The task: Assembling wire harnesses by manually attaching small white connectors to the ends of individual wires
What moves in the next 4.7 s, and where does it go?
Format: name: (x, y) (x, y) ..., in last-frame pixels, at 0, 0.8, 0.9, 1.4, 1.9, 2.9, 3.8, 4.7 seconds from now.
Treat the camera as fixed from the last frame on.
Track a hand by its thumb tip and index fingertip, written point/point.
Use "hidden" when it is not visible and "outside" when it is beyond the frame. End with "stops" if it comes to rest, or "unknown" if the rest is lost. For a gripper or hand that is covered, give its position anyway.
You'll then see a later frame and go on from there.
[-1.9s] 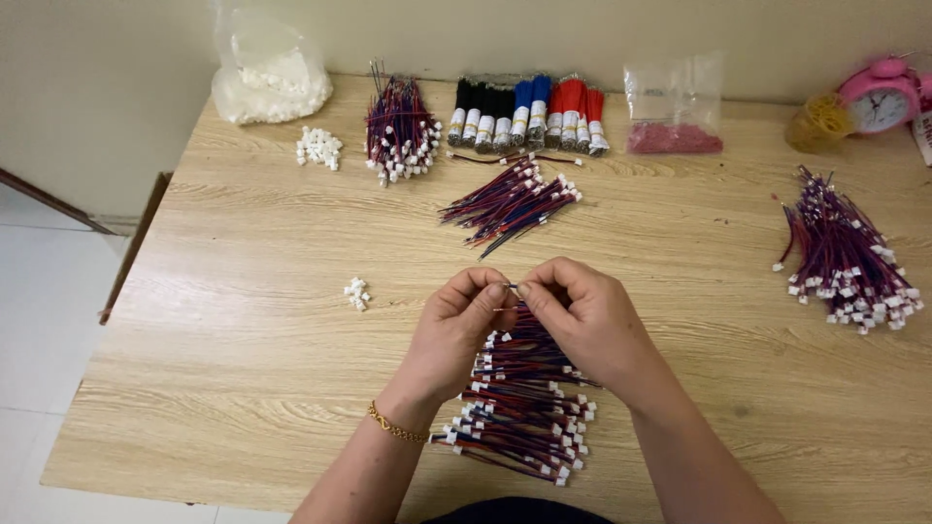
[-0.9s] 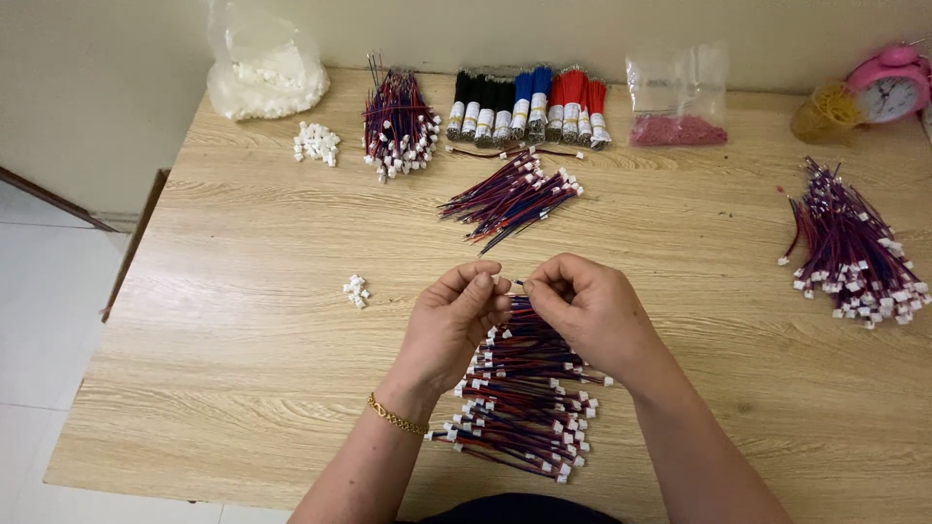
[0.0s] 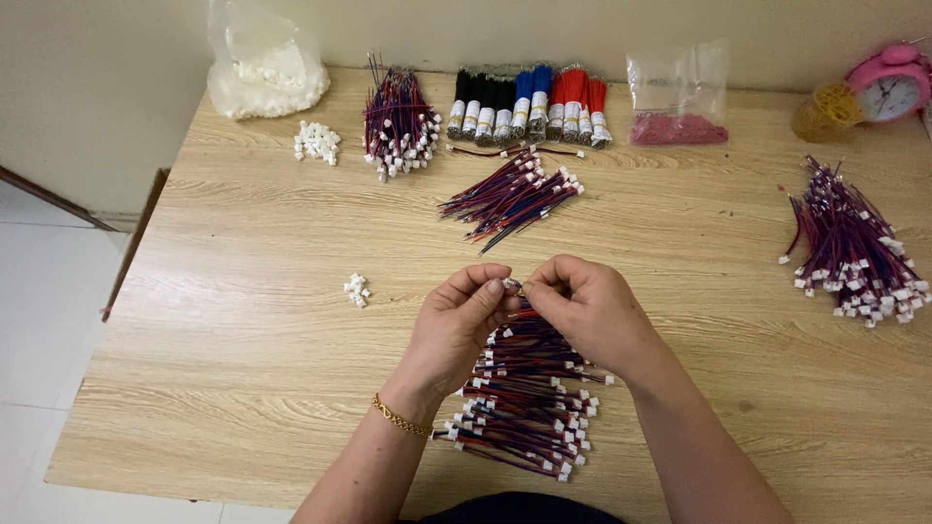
red, blue and black wire harness: (521, 288) (520, 291) (521, 291) (531, 297) (533, 293) (523, 293) (524, 299) (542, 296)
right hand: (530, 292)/(532, 301) (531, 289)/(535, 299) (532, 290)/(535, 300) (538, 295)/(545, 300) (548, 292)/(547, 300) (536, 289)/(526, 290) (531, 306)/(539, 311) (567, 246)/(564, 235)

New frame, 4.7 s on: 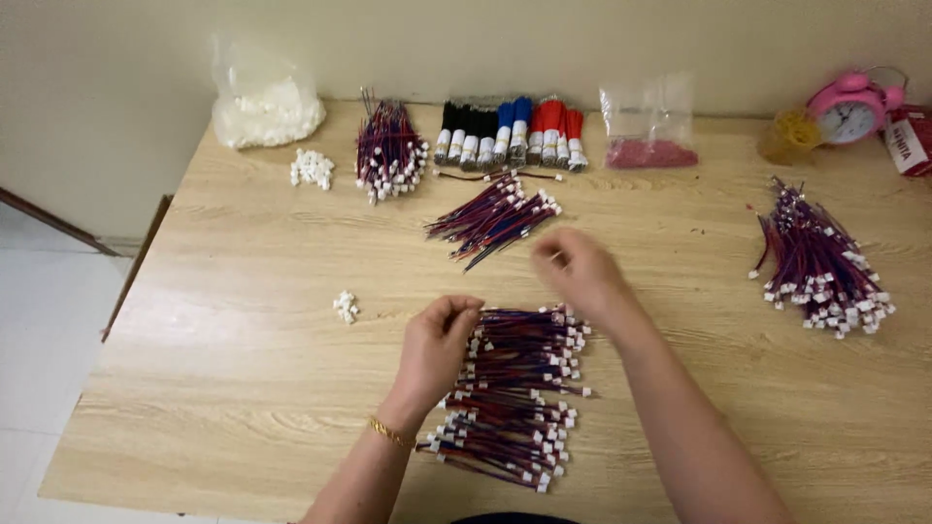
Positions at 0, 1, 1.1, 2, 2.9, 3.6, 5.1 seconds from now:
red, blue and black wire harness: hidden (525, 239) (518, 258) (542, 276) (508, 293) (499, 310) (500, 307)
left hand: (474, 311)/(480, 304) (500, 282)/(498, 252) (519, 275)/(513, 245) (486, 296)/(492, 301) (493, 289)/(499, 292) (484, 304)/(484, 298) (476, 294)/(482, 285)
right hand: (538, 262)/(536, 252) (566, 246)/(567, 234) (557, 260)/(558, 250) (600, 267)/(614, 248) (519, 299)/(517, 304) (507, 310)/(505, 306) (505, 311)/(508, 314)

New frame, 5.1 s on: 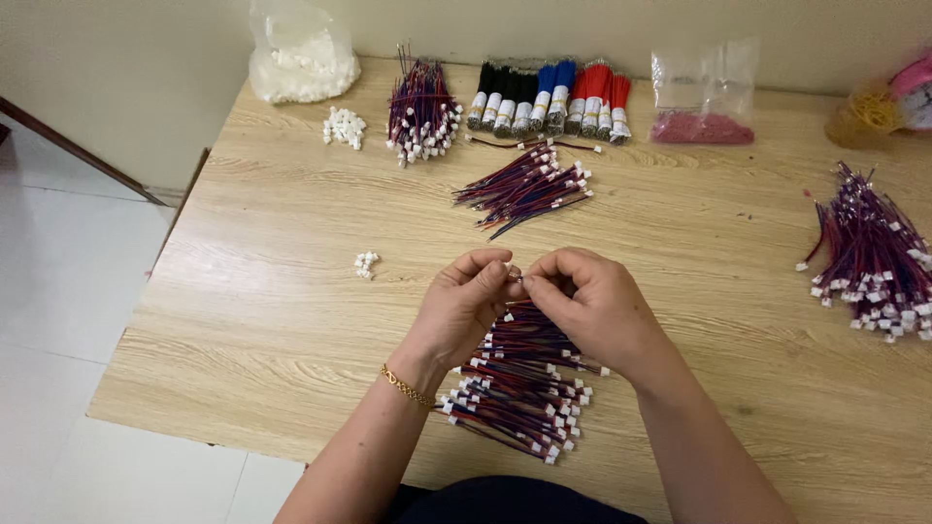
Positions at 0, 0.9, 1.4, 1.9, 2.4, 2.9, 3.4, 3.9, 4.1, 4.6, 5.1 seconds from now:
red, blue and black wire harness: (523, 278) (497, 244) (495, 243) (494, 251) (496, 244) (509, 220) (526, 211) (527, 212) (525, 226) (536, 260) (536, 260)
red, blue and black wire harness: hidden hidden hidden hidden hidden hidden hidden hidden hidden (549, 212) (560, 241)
small white connector: (513, 271) (503, 259) (505, 261) (507, 266) (509, 261) (510, 246) (520, 244) hidden hidden hidden hidden
left hand: (500, 263)/(507, 255) (489, 256)/(500, 249) (493, 258)/(501, 249) (500, 262)/(505, 257) (501, 258)/(509, 256) (503, 234)/(512, 233) (510, 235)/(519, 234) (516, 241)/(520, 237) (518, 248)/(522, 244) (508, 278)/(509, 270) (537, 325)/(541, 297)
right hand: (527, 281)/(530, 285) (518, 263)/(523, 269) (516, 262)/(523, 268) (512, 268)/(520, 273) (510, 261)/(516, 269) (520, 249)/(518, 251) (536, 240)/(540, 250) (532, 241)/(535, 254) (530, 255)/(536, 261) (592, 209)/(593, 196) (598, 230)/(604, 220)

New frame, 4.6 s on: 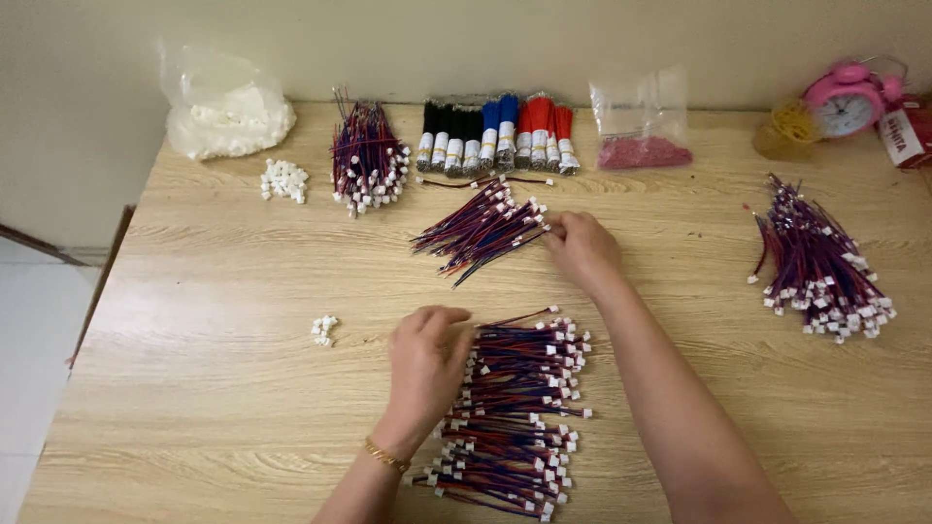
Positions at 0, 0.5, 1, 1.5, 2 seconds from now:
red, blue and black wire harness: (507, 249) (522, 281) (522, 291) (519, 282) (498, 300)
left hand: (474, 330)/(474, 320) (510, 373)/(510, 342) (522, 297)/(533, 279) (478, 300)/(487, 300) (484, 306)/(489, 316)
right hand: (548, 243)/(548, 228) (557, 266)/(562, 255) (533, 295)/(539, 270) (567, 265)/(567, 257) (504, 306)/(503, 286)

